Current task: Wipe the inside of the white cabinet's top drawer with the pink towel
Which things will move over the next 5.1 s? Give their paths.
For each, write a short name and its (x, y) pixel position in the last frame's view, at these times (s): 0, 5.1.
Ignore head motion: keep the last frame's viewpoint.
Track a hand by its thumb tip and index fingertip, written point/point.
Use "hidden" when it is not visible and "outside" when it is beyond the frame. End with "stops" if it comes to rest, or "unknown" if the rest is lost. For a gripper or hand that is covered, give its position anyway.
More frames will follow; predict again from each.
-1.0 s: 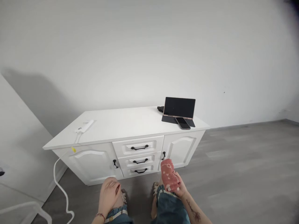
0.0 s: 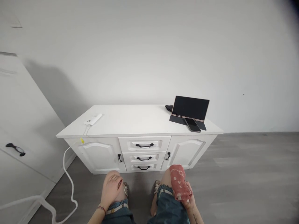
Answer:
white drawer with black handle: (145, 144) (146, 179)
left hand: (122, 180)/(123, 182) (145, 182)/(142, 182)

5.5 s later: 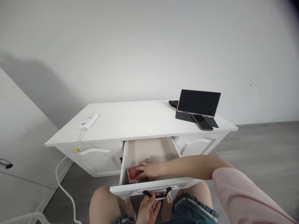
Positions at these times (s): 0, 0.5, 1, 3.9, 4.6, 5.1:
pink patterned towel: (135, 173) (134, 150) (139, 143) (182, 172) (156, 182) (126, 190)
left hand: (154, 194)/(151, 195) (155, 194)/(151, 197) (155, 194)/(151, 198) (156, 198)/(154, 199) (156, 200)/(153, 199) unknown
right hand: (146, 180)/(136, 180) (140, 154)/(134, 153) (144, 147)/(139, 144) (200, 180)/(184, 176) (159, 193)/(150, 186) (122, 208)/(118, 200)

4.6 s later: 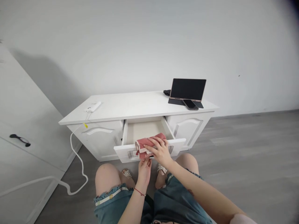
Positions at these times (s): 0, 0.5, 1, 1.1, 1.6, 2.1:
pink patterned towel: (149, 144) (125, 148) (156, 139) (164, 140) (161, 151) (126, 149)
right hand: (151, 151)/(144, 146) (123, 158)/(119, 154) (157, 146)/(151, 145) (165, 146)/(158, 145) (155, 154)/(161, 151) (131, 147)/(130, 145)

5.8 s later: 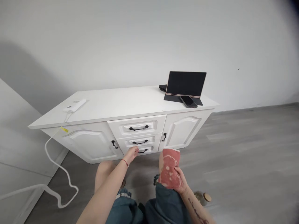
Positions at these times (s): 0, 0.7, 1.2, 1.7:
white drawer with black handle: (140, 141) (140, 143) (142, 157) (143, 171)
left hand: (138, 147)/(138, 147) (139, 145)/(137, 144) (140, 159)/(139, 158) (142, 171)/(140, 173)

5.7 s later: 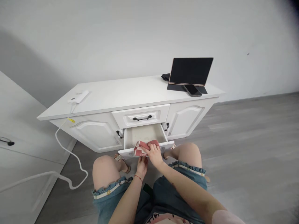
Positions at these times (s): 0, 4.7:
white drawer with black handle: (147, 151) (144, 129)
left hand: (144, 154)/(144, 154) (139, 118)/(138, 118)

